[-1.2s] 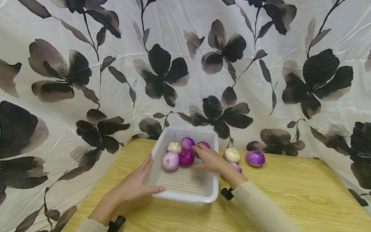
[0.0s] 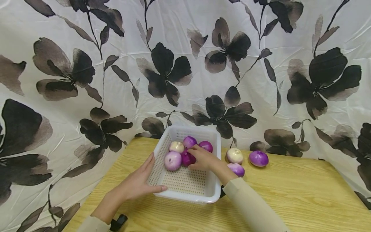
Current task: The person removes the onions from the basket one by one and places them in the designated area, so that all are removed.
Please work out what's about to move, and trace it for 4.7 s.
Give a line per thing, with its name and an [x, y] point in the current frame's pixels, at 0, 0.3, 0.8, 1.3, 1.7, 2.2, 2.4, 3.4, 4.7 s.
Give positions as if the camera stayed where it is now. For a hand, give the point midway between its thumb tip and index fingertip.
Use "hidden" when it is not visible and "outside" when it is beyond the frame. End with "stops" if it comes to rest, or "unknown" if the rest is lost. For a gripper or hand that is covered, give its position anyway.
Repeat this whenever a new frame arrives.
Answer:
dark magenta onion: [187, 158] [187, 158] [187, 158] [188, 161] [190, 161] [194, 162] [197, 161] [227, 162] [257, 171]
right hand: [182, 158] [182, 158] [181, 156] [182, 158] [183, 157] [185, 158] [189, 159] [220, 158] [248, 166]

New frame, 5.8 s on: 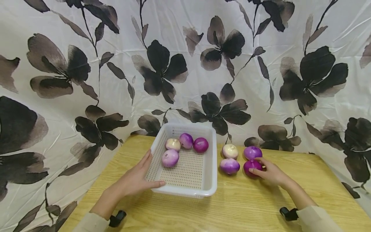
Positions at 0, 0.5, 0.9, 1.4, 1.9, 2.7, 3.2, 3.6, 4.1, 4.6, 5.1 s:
pale lilac onion: [170, 159] [170, 159] [170, 159] [170, 159] [170, 159] [170, 159] [170, 159] [170, 159] [166, 165] [164, 160] [169, 150]
right hand: [246, 164] [247, 165] [248, 162] [235, 155] [208, 147] [178, 143] [169, 152] [166, 157] [161, 163] [159, 158] [162, 150]

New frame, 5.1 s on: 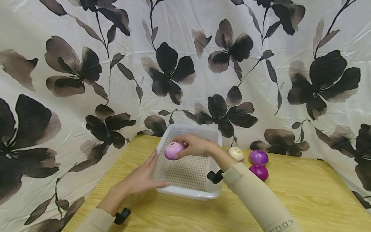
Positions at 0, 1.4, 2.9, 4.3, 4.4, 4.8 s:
pale lilac onion: [174, 151] [225, 160] [238, 191] stops
right hand: [168, 150] [217, 157] [230, 188] [236, 187] [237, 185] [237, 172]

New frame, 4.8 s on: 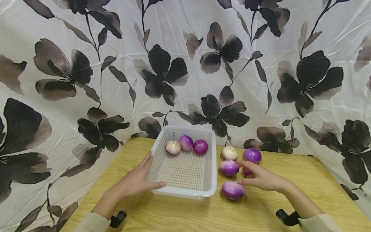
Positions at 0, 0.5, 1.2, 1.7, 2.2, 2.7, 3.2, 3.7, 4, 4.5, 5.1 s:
glossy magenta onion: [201, 147] [201, 147] [201, 147] [198, 148] [196, 152] [195, 147] [199, 149] [213, 151] [227, 156] [244, 169] [255, 183]
right hand: [231, 171] [212, 153] [194, 146] [192, 149] [189, 153] [188, 148] [192, 148] [205, 150] [219, 155] [235, 167] [247, 179]

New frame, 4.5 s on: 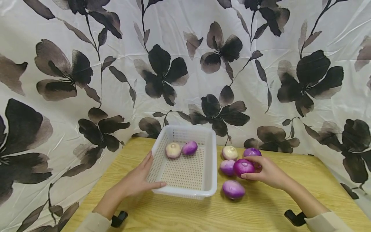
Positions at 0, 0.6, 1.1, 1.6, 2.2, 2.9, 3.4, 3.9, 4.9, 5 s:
glossy magenta onion: [244, 169] [255, 182] [258, 187] stops
small violet and white onion: [190, 148] [190, 148] [190, 148] [190, 148] [190, 148] [190, 148] [190, 148] [185, 146] [186, 154] [186, 154]
right hand: [235, 167] [247, 179] [250, 184] [252, 180] [238, 158] [202, 145] [190, 146] [183, 149] [180, 154] [181, 153]

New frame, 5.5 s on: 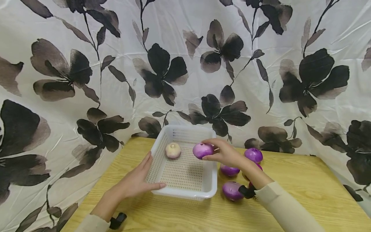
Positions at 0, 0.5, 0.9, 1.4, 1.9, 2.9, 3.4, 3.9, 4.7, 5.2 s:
small violet and white onion: [203, 151] [228, 151] [251, 151] [268, 155] [275, 162] [277, 165] stops
right hand: [197, 150] [222, 151] [244, 151] [261, 153] [267, 159] [275, 156] [253, 148] [209, 140] [173, 133] [168, 149]

